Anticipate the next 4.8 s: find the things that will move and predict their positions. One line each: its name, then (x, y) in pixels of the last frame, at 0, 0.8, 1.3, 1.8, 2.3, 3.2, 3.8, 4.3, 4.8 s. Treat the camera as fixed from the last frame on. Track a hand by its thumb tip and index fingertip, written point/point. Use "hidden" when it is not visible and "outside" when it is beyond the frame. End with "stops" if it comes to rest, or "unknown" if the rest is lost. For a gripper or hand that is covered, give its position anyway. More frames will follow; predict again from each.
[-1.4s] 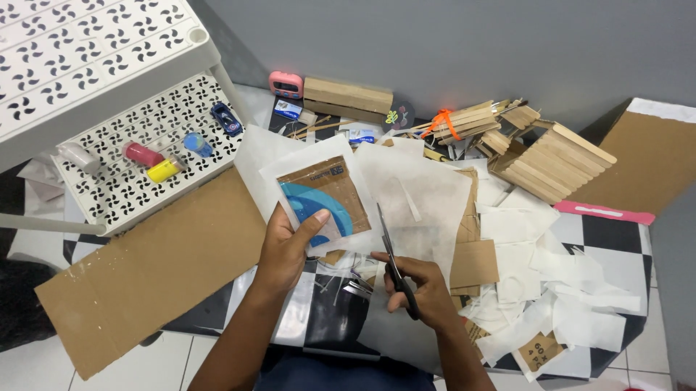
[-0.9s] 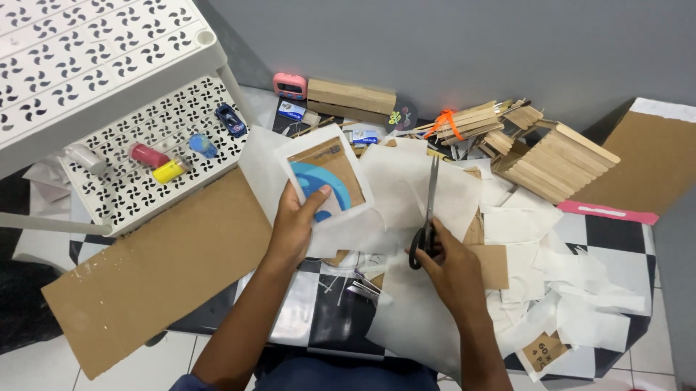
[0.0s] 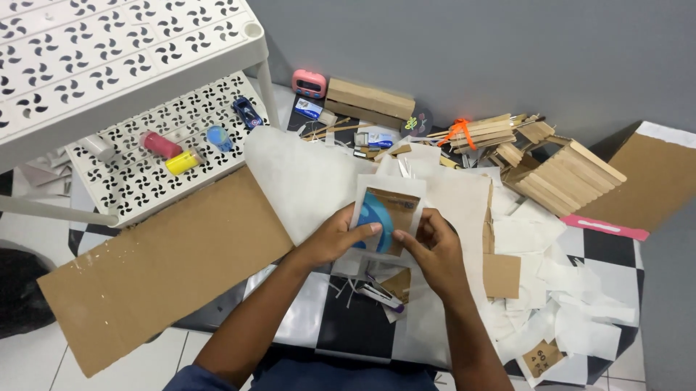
blue-printed cardboard square with white backing sheet: (387, 222) (380, 202) (381, 188) (382, 197) (384, 212) stops
left hand: (378, 224)/(380, 224) (378, 192)/(379, 191) (375, 187)/(373, 187) (378, 194)/(378, 190) (379, 210)/(383, 208) (376, 204)/(378, 201) stops
right hand: (390, 235)/(400, 217) (392, 210)/(402, 203) (388, 195)/(398, 190) (391, 192)/(398, 184) (403, 189)/(403, 181) (403, 186)/(400, 182) (402, 189)/(400, 185) (404, 187)/(400, 179) (402, 187)/(398, 185)

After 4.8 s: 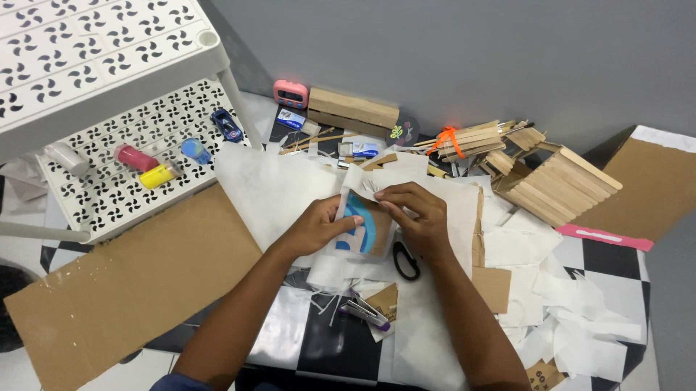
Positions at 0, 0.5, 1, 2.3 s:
blue-printed cardboard square with white backing sheet: (364, 223) (366, 219) (363, 224) (369, 177)
left hand: (361, 216)/(363, 217) (357, 215)/(357, 218) (359, 208)/(358, 212) (344, 205)/(361, 196)

